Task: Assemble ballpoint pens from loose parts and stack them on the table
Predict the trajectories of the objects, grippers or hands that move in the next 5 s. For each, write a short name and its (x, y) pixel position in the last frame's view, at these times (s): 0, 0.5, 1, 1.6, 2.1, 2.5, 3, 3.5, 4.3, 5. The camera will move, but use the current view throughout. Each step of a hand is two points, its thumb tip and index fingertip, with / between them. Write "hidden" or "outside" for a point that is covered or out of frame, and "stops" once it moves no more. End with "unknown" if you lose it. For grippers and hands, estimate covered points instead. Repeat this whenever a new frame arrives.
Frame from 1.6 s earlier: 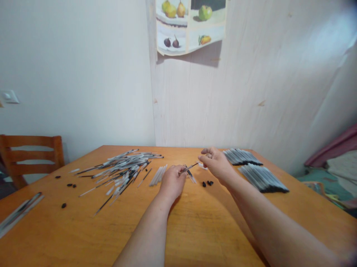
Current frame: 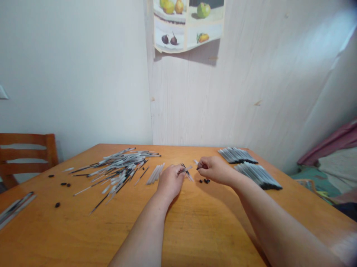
small black pen cap: (199, 168) (196, 169) (196, 170) (196, 171) (195, 167) (196, 166) (195, 163) (195, 161) stops
left hand: (184, 174)/(187, 173) (185, 175)/(188, 174) (185, 176)/(188, 176) (187, 176)/(189, 178) (189, 176)/(191, 177) (190, 176)/(193, 178) (191, 174)/(194, 176) (193, 174)/(195, 176) stops
right hand: (204, 171)/(200, 172) (201, 172)/(199, 173) (201, 173)/(199, 173) (201, 174)/(199, 174) (198, 169)/(198, 170) (195, 164)/(199, 169) (195, 161)/(195, 165) (195, 158)/(196, 166) (193, 159)/(198, 164) (195, 158)/(194, 162)

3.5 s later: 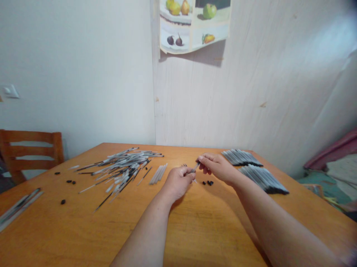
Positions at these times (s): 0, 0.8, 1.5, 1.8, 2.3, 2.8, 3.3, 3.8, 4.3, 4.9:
translucent pen barrel: (191, 174) (192, 174) (192, 174) (192, 174) (192, 176) (191, 173) (182, 167) (179, 169) (179, 169) (172, 164)
small black pen cap: (199, 162) (197, 162) (197, 161) (197, 162) (197, 160) (197, 161) (183, 153) (179, 152) (178, 153) (163, 152)
small translucent pen tip: hidden hidden hidden hidden hidden hidden (206, 167) (206, 168) (206, 168) (198, 167)
left hand: (196, 175)/(198, 178) (196, 175)/(197, 177) (196, 173)/(197, 177) (197, 174)/(197, 178) (196, 171)/(197, 176) (195, 173)/(192, 176) (187, 165)/(186, 166) (183, 164)/(183, 165) (183, 164)/(182, 166) (174, 159)/(172, 161)
right hand: (199, 159)/(199, 167) (197, 160)/(201, 166) (199, 159)/(197, 163) (197, 159)/(199, 165) (199, 158)/(200, 163) (196, 158)/(199, 166) (211, 161)/(209, 163) (208, 170)/(207, 170) (208, 169)/(208, 169) (198, 168)/(199, 172)

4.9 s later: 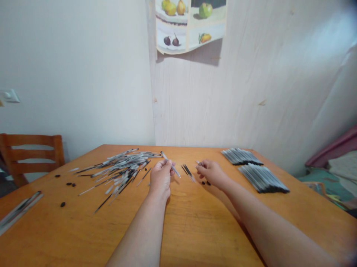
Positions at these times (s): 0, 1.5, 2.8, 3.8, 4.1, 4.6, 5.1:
translucent pen barrel: (171, 165) (172, 165) (173, 163) (198, 174) (207, 174) (278, 172) (281, 177)
small translucent pen tip: (197, 167) (184, 173) (185, 173) hidden hidden hidden hidden
left hand: (173, 160)/(171, 162) (173, 160)/(172, 162) (176, 160)/(174, 161) (191, 174)/(195, 173) (195, 176)/(197, 169) (195, 175)/(194, 168) (195, 176)/(193, 170)
right hand: (197, 168)/(199, 172) (185, 175)/(187, 179) (185, 174)/(185, 178) (207, 175)/(210, 183) (217, 179)/(217, 184) (284, 174)/(284, 185) (293, 183)/(291, 190)

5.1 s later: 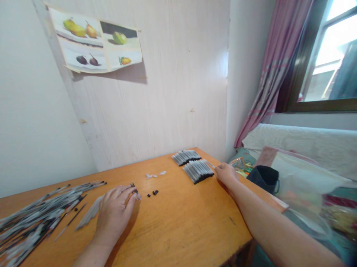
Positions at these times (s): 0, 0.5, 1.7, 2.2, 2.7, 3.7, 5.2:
left hand: (135, 196)/(136, 190) (135, 197)/(135, 191) (134, 197)/(135, 191) (133, 196)/(133, 191) (132, 196)/(133, 191) (133, 196)/(133, 191) (123, 192)/(123, 189)

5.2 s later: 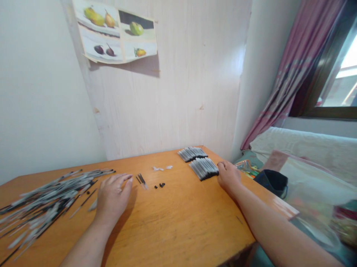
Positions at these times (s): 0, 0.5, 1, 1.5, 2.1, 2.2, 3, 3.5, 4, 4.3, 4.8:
black ink refill: (140, 182) (140, 182) (140, 182) (140, 182) (140, 182) (141, 183) (139, 191) (141, 193) stops
left hand: (132, 181)/(132, 178) (112, 176)/(114, 174) (106, 189)/(108, 189) (106, 197)/(110, 195) (107, 198)/(110, 195) (108, 198)/(110, 195) (115, 194)/(116, 192) (109, 198)/(111, 195) stops
right hand: (220, 168)/(218, 169) (208, 165)/(207, 169) (165, 178)/(167, 184) (144, 183)/(147, 187) (146, 188)/(149, 191) (146, 189)/(149, 192) (147, 195)/(149, 197) (148, 199)/(150, 198) (148, 199)/(150, 199) stops

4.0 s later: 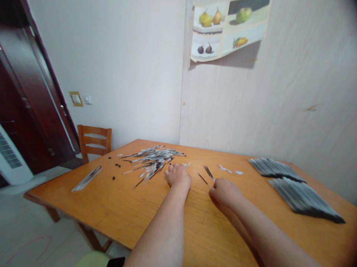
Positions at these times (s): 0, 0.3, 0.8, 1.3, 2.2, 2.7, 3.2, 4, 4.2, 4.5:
translucent pen barrel: (186, 166) (187, 168) (187, 168) (188, 168) (193, 166) (195, 168) (195, 167) (203, 165) stops
black ink refill: (206, 182) (207, 184) (207, 184) (207, 183) (207, 181) (207, 177) (208, 179) (205, 177) (206, 175) (224, 158)
left hand: (184, 171)/(184, 170) (184, 172)/(183, 170) (184, 172)/(183, 170) (185, 172)/(184, 170) (192, 170)/(192, 172) (196, 169)/(196, 172) (197, 169)/(198, 172) (203, 168)/(205, 171) (202, 166)/(203, 167) (205, 167)/(205, 171)
right hand: (215, 191)/(215, 191) (216, 193)/(216, 193) (216, 193)/(216, 194) (217, 193)/(216, 194) (216, 191)/(216, 192) (216, 183)/(215, 184) (215, 183)/(214, 185) (209, 180)/(211, 186) (209, 178)/(210, 185) (225, 167)/(224, 169)

